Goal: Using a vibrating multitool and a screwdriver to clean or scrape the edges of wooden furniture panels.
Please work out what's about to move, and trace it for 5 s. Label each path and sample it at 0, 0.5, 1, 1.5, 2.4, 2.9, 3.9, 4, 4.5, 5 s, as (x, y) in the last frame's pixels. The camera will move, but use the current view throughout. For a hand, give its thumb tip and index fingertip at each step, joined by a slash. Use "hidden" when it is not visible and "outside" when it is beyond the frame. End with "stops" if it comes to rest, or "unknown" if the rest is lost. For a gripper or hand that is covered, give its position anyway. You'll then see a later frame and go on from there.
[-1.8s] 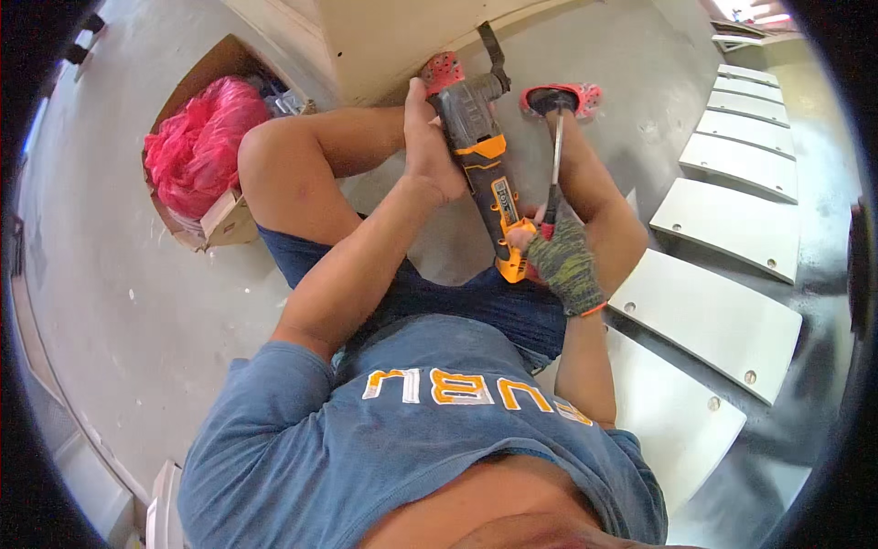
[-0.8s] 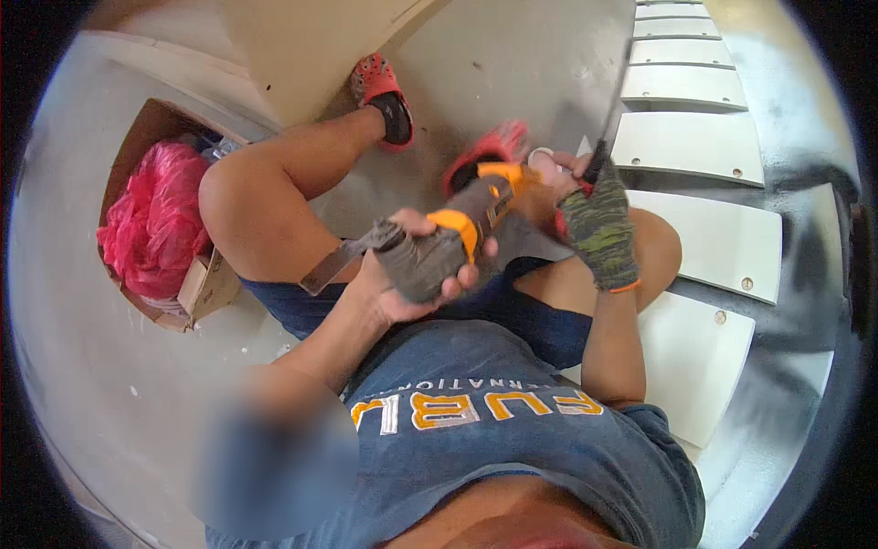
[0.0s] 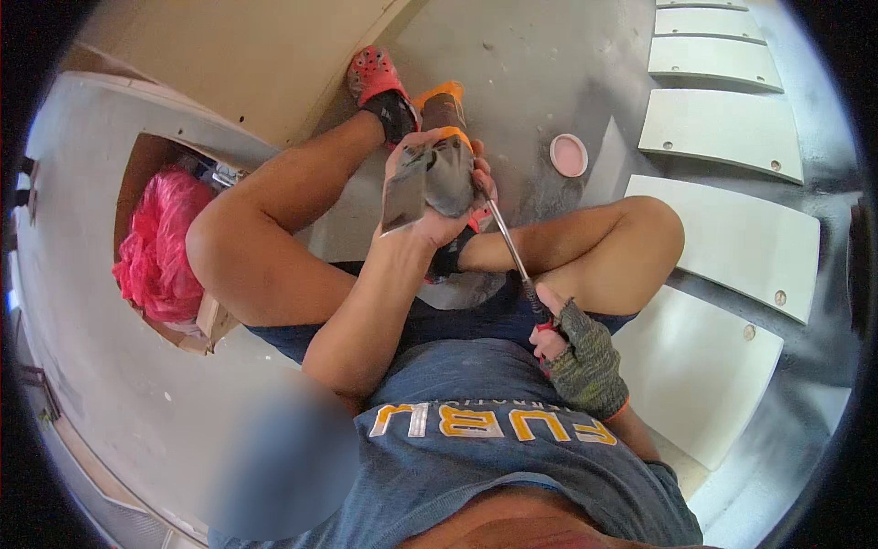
orange and black oscillating multitool: (444, 141) (443, 119) (438, 122) (444, 122) (463, 137) (508, 158) (520, 175) (520, 173) (518, 170) (511, 164)
long screwdriver with red and black handle: (525, 277) (524, 268) (516, 266) (519, 263) (538, 243) (611, 119) (591, 116) (593, 114) (599, 107) (584, 104)
left hand: (430, 130)/(460, 137) (418, 122)/(479, 126) (413, 125)/(469, 123) (438, 131)/(473, 124) (488, 159)/(465, 112) (534, 185)/(505, 142) (546, 196)/(510, 144) (548, 199)/(508, 142) (541, 199)/(513, 137) (532, 197)/(506, 129)
right hand: (542, 334)/(547, 283) (543, 322)/(537, 274) (534, 321)/(527, 276) (531, 324)/(524, 288) (546, 292)/(544, 265) (560, 140)/(569, 128) (545, 139)/(549, 131) (550, 136)/(551, 133) (536, 145)/(551, 129) (522, 148)/(536, 125)

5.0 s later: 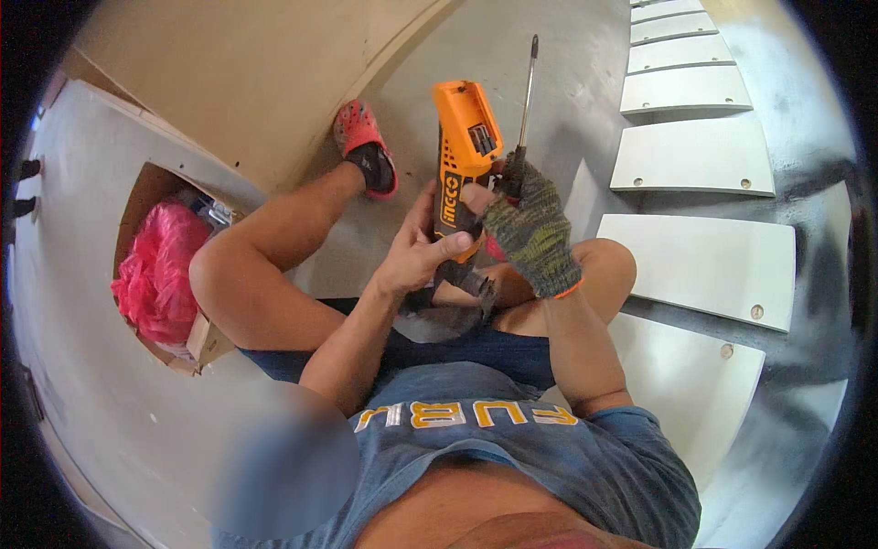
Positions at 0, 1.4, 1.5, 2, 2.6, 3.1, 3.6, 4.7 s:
orange and black oscillating multitool: (458, 209) (446, 210) (454, 213) (463, 246) (453, 248) (443, 241) (421, 213) (412, 195)
long screwdriver with red and black handle: (521, 148) (484, 170) (498, 169) (564, 124) (552, 120) (550, 138) (515, 263) (479, 291)
left hand: (474, 236)/(457, 178) (456, 256)/(461, 198) (458, 257)/(467, 199) (451, 271)/(489, 233) (425, 280)/(485, 234) (429, 275)/(463, 215) (422, 236)/(441, 192) (414, 187)/(432, 197)
right hand: (464, 193)/(482, 172) (440, 222)/(467, 199) (447, 227)/(471, 205) (502, 150)/(504, 152) (468, 166)/(485, 158) (482, 183)/(492, 178) (490, 284)/(475, 295) (491, 336)/(489, 297)

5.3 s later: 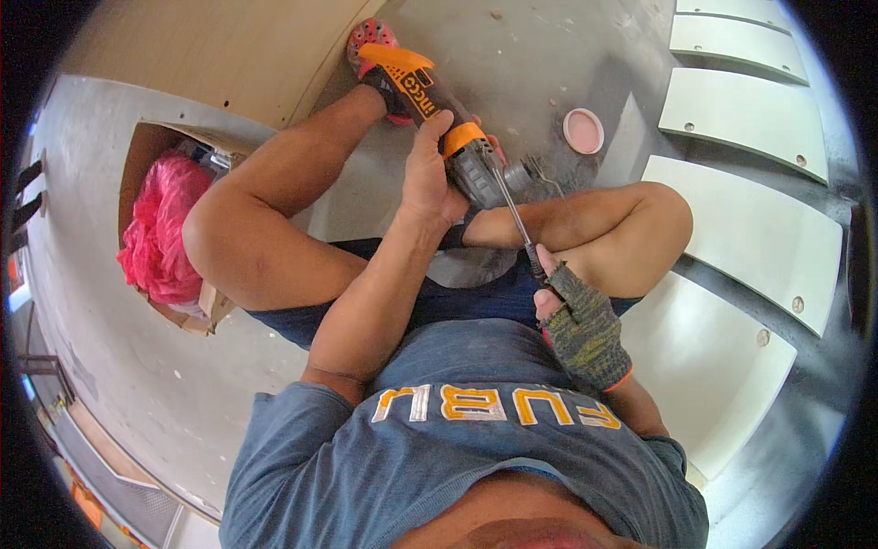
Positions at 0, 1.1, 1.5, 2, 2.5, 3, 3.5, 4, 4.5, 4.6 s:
orange and black oscillating multitool: (444, 118) (441, 114) (422, 116) (421, 110) (432, 95) (404, 87) (418, 12) outside outside outside
long screwdriver with red and black handle: (527, 242) (519, 245) (515, 224) (517, 221) (524, 219) (510, 196) (528, 141) (598, 168) (534, 135) (546, 141)
left hand: (445, 112)/(475, 121) (463, 113)/(478, 121) (456, 111)/(444, 108) (451, 109)/(436, 104) (481, 122)/(434, 92) (457, 104)/(420, 88) (467, 33)/(420, 15) outside outside (508, 9)/outside
right hand: (538, 296)/(541, 248) (536, 288)/(521, 246) (520, 261)/(524, 236) (523, 262)/(544, 256) (538, 243)/(528, 254) (534, 242)/(533, 231) (537, 200)/(526, 214) (629, 227)/(577, 229) (553, 172)/(525, 181) (568, 185)/(539, 198)

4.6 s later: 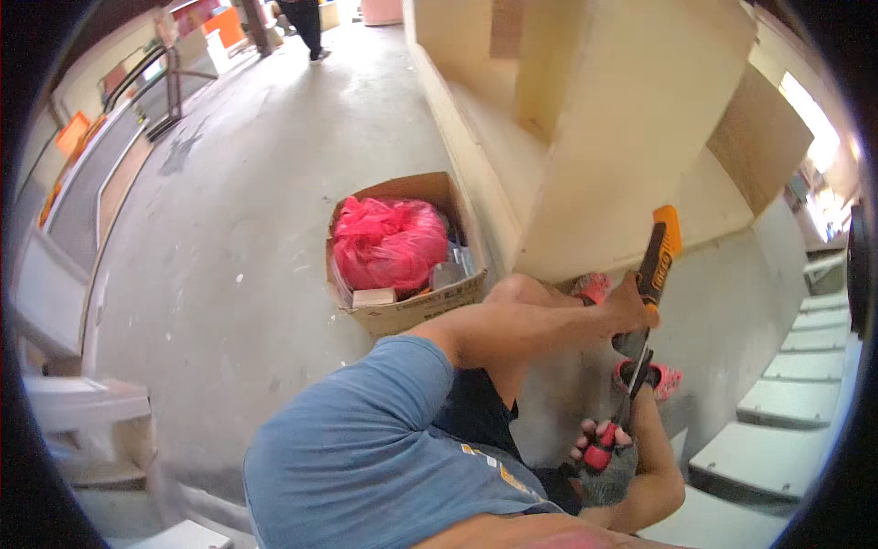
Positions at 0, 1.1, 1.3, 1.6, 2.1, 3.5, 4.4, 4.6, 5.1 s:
orange and black oscillating multitool: (650, 291) (604, 334) (602, 331) (606, 330) (613, 342) (608, 333) (603, 334) stops
long screwdriver with red and black handle: (630, 394) (590, 420) (584, 419) (593, 417) (597, 429) (590, 421) (596, 423) stops
left hand: (656, 321)/(635, 277) (614, 344)/(610, 342) (609, 334)/(604, 334) (614, 332)/(608, 330) (621, 368)/(609, 333) (618, 365)/(611, 342) (615, 362)/(600, 329) stops
right hand: (625, 422)/(606, 423) (577, 445)/(582, 454) (569, 451)/(568, 454) (573, 446)/(578, 454) (592, 458)/(575, 458) (576, 444)/(563, 452) (587, 447)/(577, 452) (590, 450)/(589, 448) (585, 445)/(587, 453)

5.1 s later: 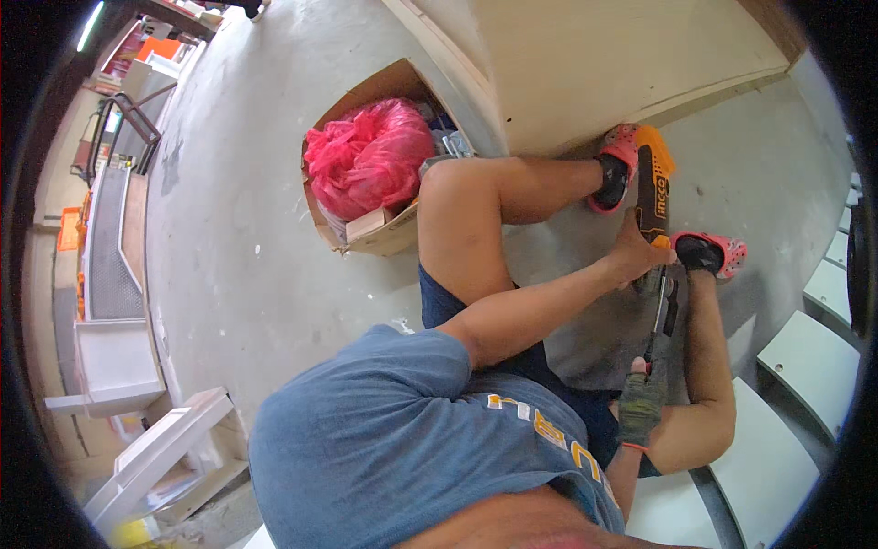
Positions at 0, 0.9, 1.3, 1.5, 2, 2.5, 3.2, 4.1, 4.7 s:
long screwdriver with red and black handle: (653, 334) (639, 321) (645, 323) (638, 326) (641, 336) (632, 333) stops
left hand: (669, 257)/(645, 211) (657, 247)/(636, 207) (665, 249)/(642, 204) (663, 248)/(643, 203) (668, 259)/(644, 211) (625, 197)/(648, 231) (616, 192)/(648, 223) (617, 193)/(646, 214) (656, 234)/(648, 217)
right hand: (640, 359)/(645, 365) (636, 360)/(631, 361) (631, 355)/(623, 359) (637, 356)/(626, 362) (627, 358)/(636, 356) (615, 363)/(622, 366) (613, 363)/(621, 368) (622, 363)/(629, 367) (618, 361)/(631, 361)

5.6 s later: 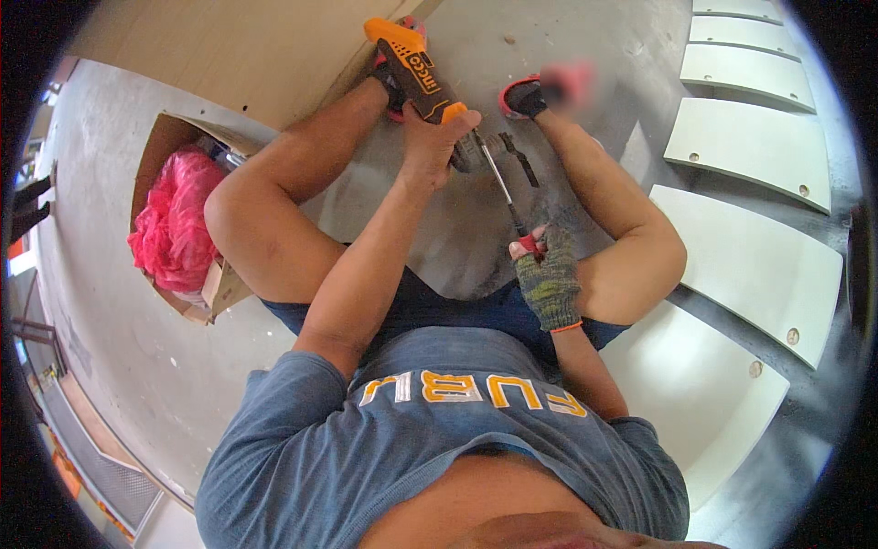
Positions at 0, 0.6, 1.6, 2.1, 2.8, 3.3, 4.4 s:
long screwdriver with red and black handle: (509, 203) (513, 205) (498, 214) (496, 219) (487, 210) (488, 211) (478, 212)
left hand: (473, 114)/(445, 98) (482, 127)/(442, 99) (437, 102)/(450, 105) (454, 103)/(449, 103) (442, 104)/(430, 104) (462, 103)/(430, 95) (457, 101)/(447, 94)
right hand: (517, 242)/(529, 239) (516, 245)/(531, 230) (505, 252)/(518, 235) (503, 251)/(508, 242) (507, 243)/(506, 241) (487, 252)/(502, 242) (490, 254)/(482, 261)

